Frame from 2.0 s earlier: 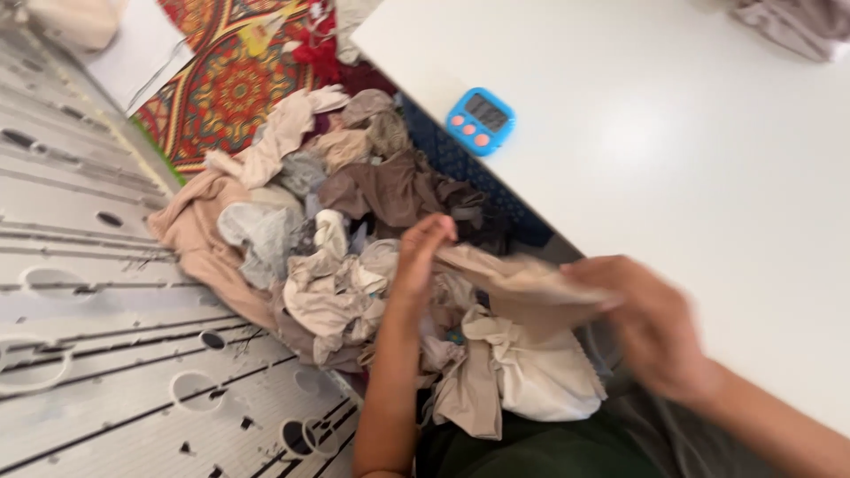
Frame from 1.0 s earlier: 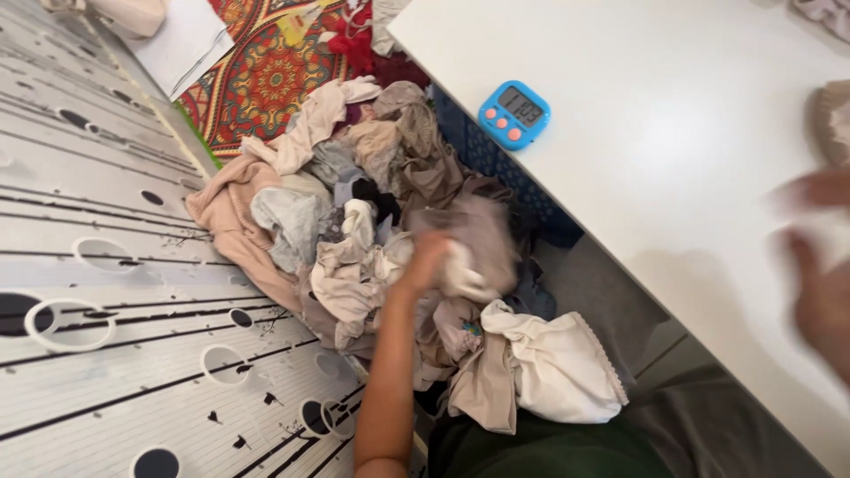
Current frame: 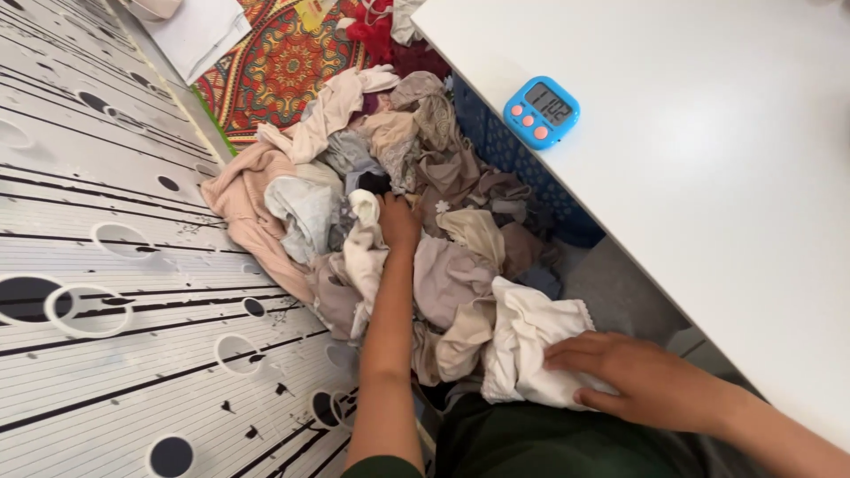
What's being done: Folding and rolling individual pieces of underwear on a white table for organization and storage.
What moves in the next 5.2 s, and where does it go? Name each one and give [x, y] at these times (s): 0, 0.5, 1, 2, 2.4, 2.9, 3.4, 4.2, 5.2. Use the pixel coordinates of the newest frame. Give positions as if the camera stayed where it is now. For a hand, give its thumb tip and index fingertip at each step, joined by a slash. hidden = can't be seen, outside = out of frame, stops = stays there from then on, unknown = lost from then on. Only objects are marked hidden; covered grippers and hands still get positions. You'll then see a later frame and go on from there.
beige underwear: [474, 236] [519, 293] [543, 321] [552, 316] [667, 396] [611, 314] [614, 288] stops
light peach underwear: [390, 135] [390, 135] [395, 143] [379, 190] [601, 254] [552, 325] [550, 309] hidden hidden
white lace-trimmed underwear: [534, 345] [529, 395] [529, 395] [529, 395] [529, 395] [529, 395] [529, 395] [529, 395] hidden
pale lilac lace underwear: hidden hidden hidden [438, 276] [626, 347] [444, 265] stops
khaki beige underwear: [417, 92] [417, 92] [417, 92] [417, 92] [417, 92] [417, 92] [419, 84] [532, 302] [584, 302]
left hand: [419, 205]/[405, 202] [559, 366]/[573, 365] [409, 176]/[404, 162] [433, 265]/[443, 235] [536, 326]/[562, 316] [400, 150]/[398, 149] [421, 130]/[422, 136] [421, 137]/[427, 143] [443, 132]/[437, 128]
right hand: [575, 395]/[541, 369] [573, 372]/[558, 299] [572, 368]/[573, 364] [566, 367]/[574, 272] [690, 349]/[672, 348] [583, 374]/[549, 340] [581, 359]/[556, 334] [575, 352]/[616, 364] [582, 360]/[573, 352]

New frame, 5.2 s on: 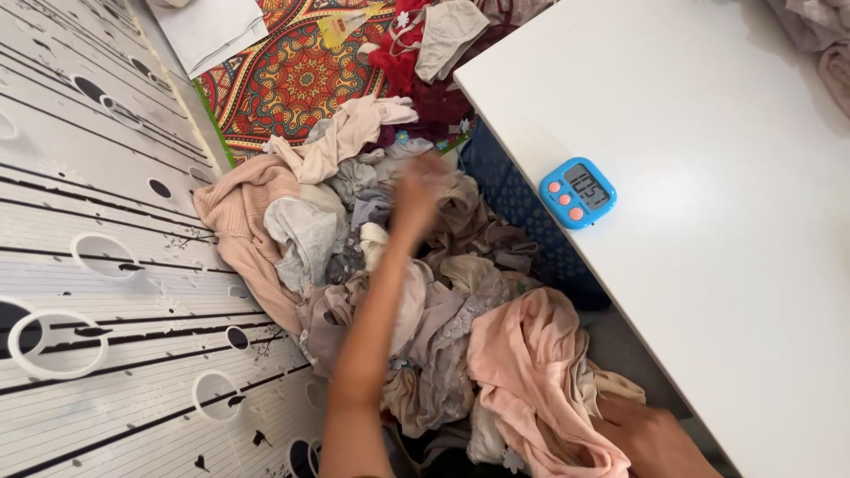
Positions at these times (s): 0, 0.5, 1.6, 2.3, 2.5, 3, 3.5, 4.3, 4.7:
light peach underwear: hidden hidden hidden hidden hidden hidden hidden [537, 364] [623, 462]
salmon pink underwear: [534, 374] [534, 374] [534, 374] [534, 374] [534, 374] [534, 374] outside [492, 467] [497, 394]
pale blush cream underwear: [343, 135] [366, 155] [297, 219] [532, 334] [532, 334] [532, 334] [533, 357] [451, 301] [451, 301]
light gray underwear: [356, 175] hidden [361, 256] [452, 232] stops
off-white underwear: hidden hidden [387, 129] [387, 129] [391, 127] [403, 154] [393, 330] hidden hidden
left hand: [450, 180]/[444, 175] [392, 189]/[389, 176] [285, 227]/[277, 254] [481, 202]/[481, 198] [412, 149]/[398, 126] [414, 205]/[396, 183] [403, 307]/[381, 295] [502, 399]/[522, 337] [481, 332]/[491, 290]
right hand: [575, 451]/[564, 437] [572, 445]/[562, 418] [571, 453]/[576, 441] [580, 455]/[595, 438] [595, 438]/[583, 438] [581, 441]/[584, 437] [596, 477]/[585, 436] [588, 441]/[578, 399] outside

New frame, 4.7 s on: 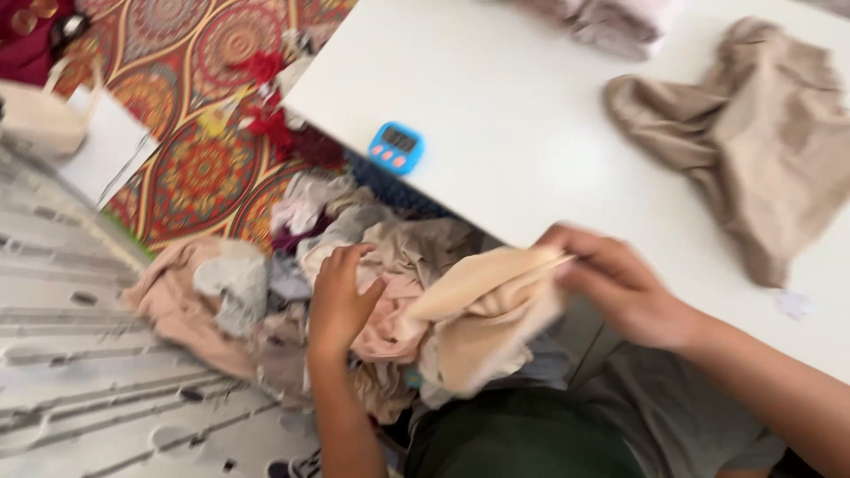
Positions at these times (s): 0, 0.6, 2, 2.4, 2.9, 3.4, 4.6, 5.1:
tan satin underwear: [757, 139] [757, 139] outside outside outside outside [788, 110] outside
light peach underwear: [485, 312] [438, 281] [442, 297] stops
left hand: [379, 283]/[373, 247] [462, 265]/[472, 252] [718, 76]/[745, 44] [717, 25]/[739, 43] [763, 53]/[740, 47] [708, 183]/[718, 167] [703, 54]/[689, 51] [744, 39]/[754, 15]
right hand: [558, 267]/[538, 269] [801, 228]/[791, 213] outside outside outside outside unknown

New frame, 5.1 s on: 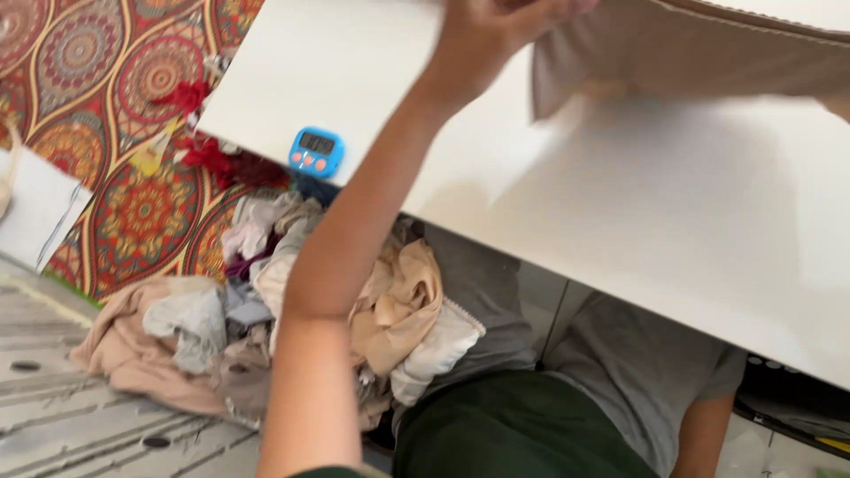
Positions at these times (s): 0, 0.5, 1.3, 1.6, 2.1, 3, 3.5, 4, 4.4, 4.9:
tan satin underwear: [691, 50] [710, 181] [684, 159] [687, 160] [709, 145] [698, 131] [679, 118] [684, 116] [694, 116] [704, 100]
left hand: [577, 8]/outside [604, 15]/[599, 16] [606, 31]/[605, 21] [603, 42]/[608, 33] [600, 48]/[600, 43] [606, 53]/[611, 49] [619, 43]/[614, 44] [612, 52]/[607, 51] [605, 48]/[601, 50] [621, 73]/[593, 86]

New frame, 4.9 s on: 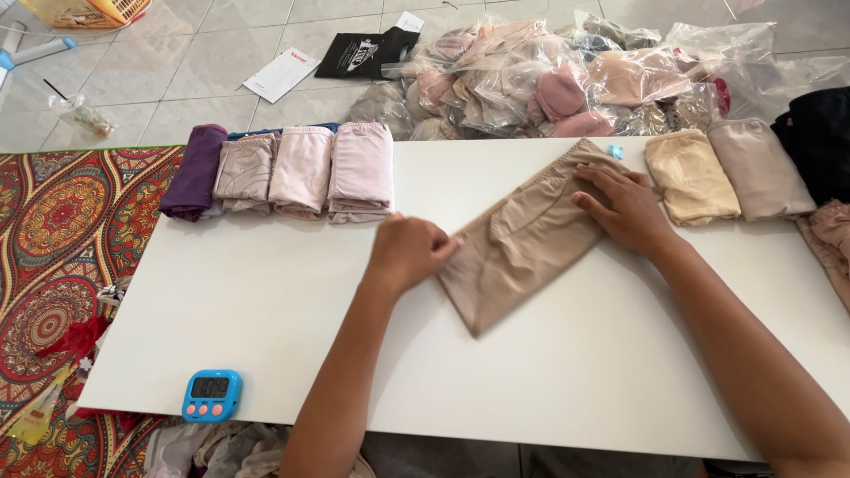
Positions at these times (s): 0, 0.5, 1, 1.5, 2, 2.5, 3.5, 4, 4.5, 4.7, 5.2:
tan satin underwear: [531, 239] [551, 265] [550, 254] [563, 239] [569, 243] [571, 226] [556, 233] [553, 227] [556, 220] [552, 225] [556, 269]
left hand: [459, 242]/[446, 251] [522, 297]/[509, 294] [500, 252]/[499, 257] [481, 234]/[512, 254] [502, 275]/[503, 222] [511, 271]/[520, 260] [520, 266]/[502, 217] [508, 256]/[497, 215] [529, 293]/[528, 236] [525, 290]/[524, 255] [523, 267]/[498, 276]
right hand: [575, 193]/[575, 174] [567, 205]/[562, 184] [477, 341]/[494, 318] [515, 294]/[509, 288] [540, 257]/[530, 232] [557, 318]/[544, 293] [606, 256]/[615, 207] [557, 279]/[549, 242] [545, 286]/[535, 241] [566, 275]/[546, 241] [580, 284]/[569, 264]

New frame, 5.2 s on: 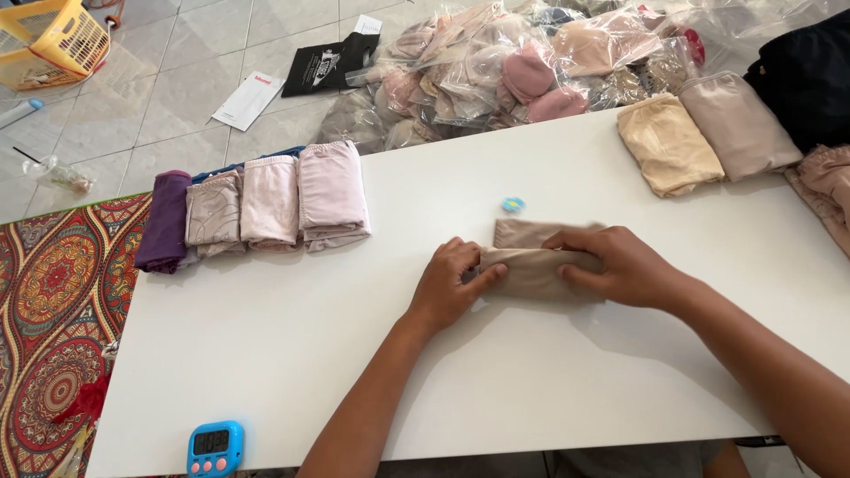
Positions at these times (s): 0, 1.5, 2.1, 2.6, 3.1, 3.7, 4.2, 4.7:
tan satin underwear: [538, 263] [536, 283] [659, 122] [730, 126] [721, 116] hidden hidden hidden
left hand: [503, 268]/[481, 278] [481, 246]/[470, 227] [467, 240]/[464, 220] [471, 245]/[470, 229] [473, 246]/[472, 230] [466, 247]/[471, 230] unknown
right hand: [563, 276]/[551, 256] [549, 257]/[532, 256] [699, 119]/[696, 116] [775, 110]/[763, 97] [764, 82]/[762, 80] [674, 131]/[680, 86] outside outside

